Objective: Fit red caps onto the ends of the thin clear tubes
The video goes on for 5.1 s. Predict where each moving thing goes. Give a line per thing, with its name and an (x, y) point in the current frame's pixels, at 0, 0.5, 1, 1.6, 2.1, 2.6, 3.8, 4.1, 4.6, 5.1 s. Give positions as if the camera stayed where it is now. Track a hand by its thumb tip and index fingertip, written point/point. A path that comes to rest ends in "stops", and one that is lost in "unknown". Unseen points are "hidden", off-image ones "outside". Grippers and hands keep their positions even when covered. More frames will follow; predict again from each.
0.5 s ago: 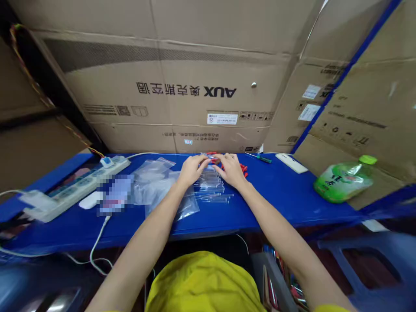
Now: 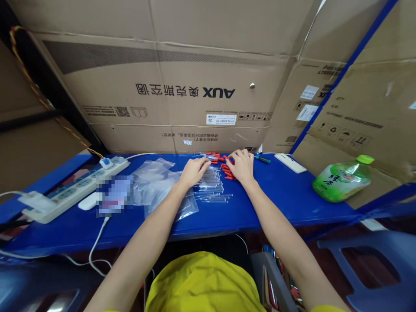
red cap: hidden hidden hidden (214, 155) (200, 156) (203, 156) (203, 157) hidden hidden hidden
left hand: (210, 162)/(211, 164) (206, 158)/(207, 162) (201, 156)/(203, 161) (207, 161)/(207, 152) (204, 158)/(204, 154) (203, 156)/(201, 165) (199, 149)/(196, 163) (207, 157)/(207, 161) (207, 163)/(207, 166) (206, 163)/(206, 167)
right hand: (227, 158)/(228, 159) (234, 157)/(235, 162) (225, 156)/(225, 154) (214, 155)/(212, 153) (204, 159)/(202, 154) (206, 162)/(207, 164) (206, 158)/(209, 161) (208, 160)/(210, 162) (209, 162)/(209, 164) (208, 163)/(209, 166)

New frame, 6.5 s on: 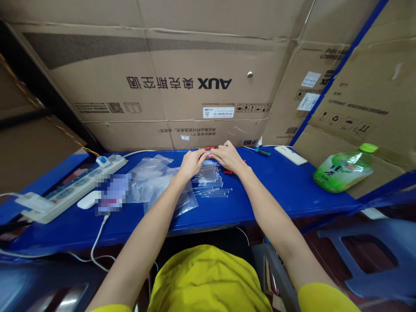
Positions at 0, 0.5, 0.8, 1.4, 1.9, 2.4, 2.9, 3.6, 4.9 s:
red cap: hidden (200, 154) (196, 155) (193, 149) (190, 152) (195, 157) hidden hidden hidden
left hand: (208, 153)/(208, 159) (208, 150)/(206, 156) (206, 152)/(202, 152) (195, 151)/(198, 150) (192, 151)/(192, 148) (203, 153)/(202, 157) (210, 155)/(208, 165) (199, 149)/(205, 158) (197, 149)/(203, 157)
right hand: (209, 155)/(212, 158) (209, 155)/(211, 157) (208, 157)/(208, 159) (205, 163)/(206, 163) (209, 169)/(207, 169) (208, 168)/(207, 163) (210, 162)/(206, 158) (236, 149)/(234, 154) (215, 158)/(212, 159)

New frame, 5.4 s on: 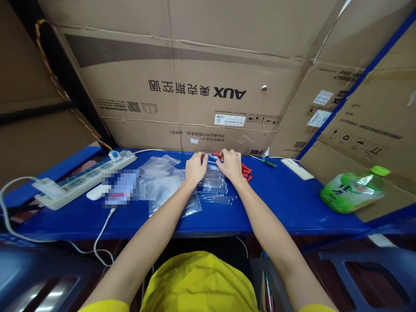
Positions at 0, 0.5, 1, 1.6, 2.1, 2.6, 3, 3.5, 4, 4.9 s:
left hand: (206, 155)/(207, 157) (208, 156)/(208, 163) (209, 155)/(208, 164) (208, 153)/(207, 163) (208, 152)/(207, 162) (208, 152)/(207, 162) (208, 152)/(207, 162) (210, 154)/(209, 163) (213, 164)/(213, 166) (210, 165)/(211, 167)
right hand: (219, 158)/(219, 157) (218, 155)/(221, 143) (212, 161)/(213, 162) (215, 160)/(216, 162) (215, 159)/(217, 162) (216, 159)/(217, 161) (217, 159)/(217, 161) (216, 160)/(217, 163) (215, 163)/(216, 165) (215, 165)/(213, 167)

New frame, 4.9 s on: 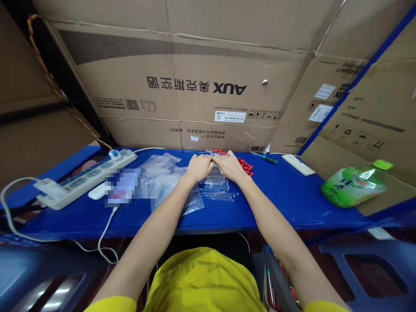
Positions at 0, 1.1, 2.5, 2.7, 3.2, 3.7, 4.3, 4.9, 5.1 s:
right hand: (216, 162)/(214, 165) (216, 161)/(218, 165) (218, 159)/(220, 164) (218, 158)/(222, 163) (216, 160)/(218, 163) stops

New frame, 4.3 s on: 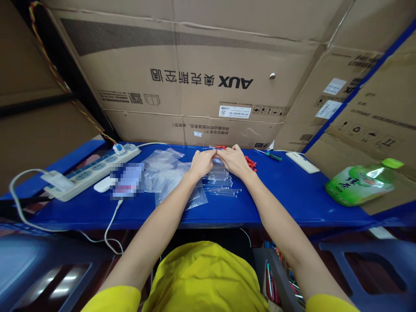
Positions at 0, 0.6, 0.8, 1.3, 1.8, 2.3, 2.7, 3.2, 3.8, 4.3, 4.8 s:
left hand: (213, 157)/(216, 160) (217, 160)/(218, 160) (217, 159)/(218, 161) (216, 158)/(218, 160) (219, 156)/(219, 159) (212, 153)/(212, 150) (207, 152)/(209, 149) (209, 152)/(209, 152) (218, 157)/(221, 148) (218, 160)/(218, 162) (218, 160)/(217, 163)
right hand: (217, 156)/(218, 159) (220, 156)/(221, 159) (219, 157)/(220, 160) (218, 156)/(220, 160) (221, 155)/(222, 158) (228, 148)/(226, 146) (223, 157)/(222, 156) (219, 164)/(219, 165) (223, 156)/(221, 156) (255, 155)/(254, 154) (253, 154)/(254, 158)

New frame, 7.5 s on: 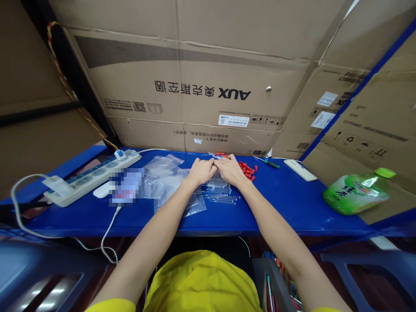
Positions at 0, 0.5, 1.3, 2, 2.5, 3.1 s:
left hand: (214, 165)/(213, 167) (215, 166)/(212, 168) (221, 160)/(221, 162) (217, 166)/(216, 167) stops
right hand: (215, 166)/(214, 167) (216, 167)/(216, 169) (222, 161)/(222, 162) (218, 163)/(218, 165) (218, 164)/(218, 166) (217, 164)/(219, 168)

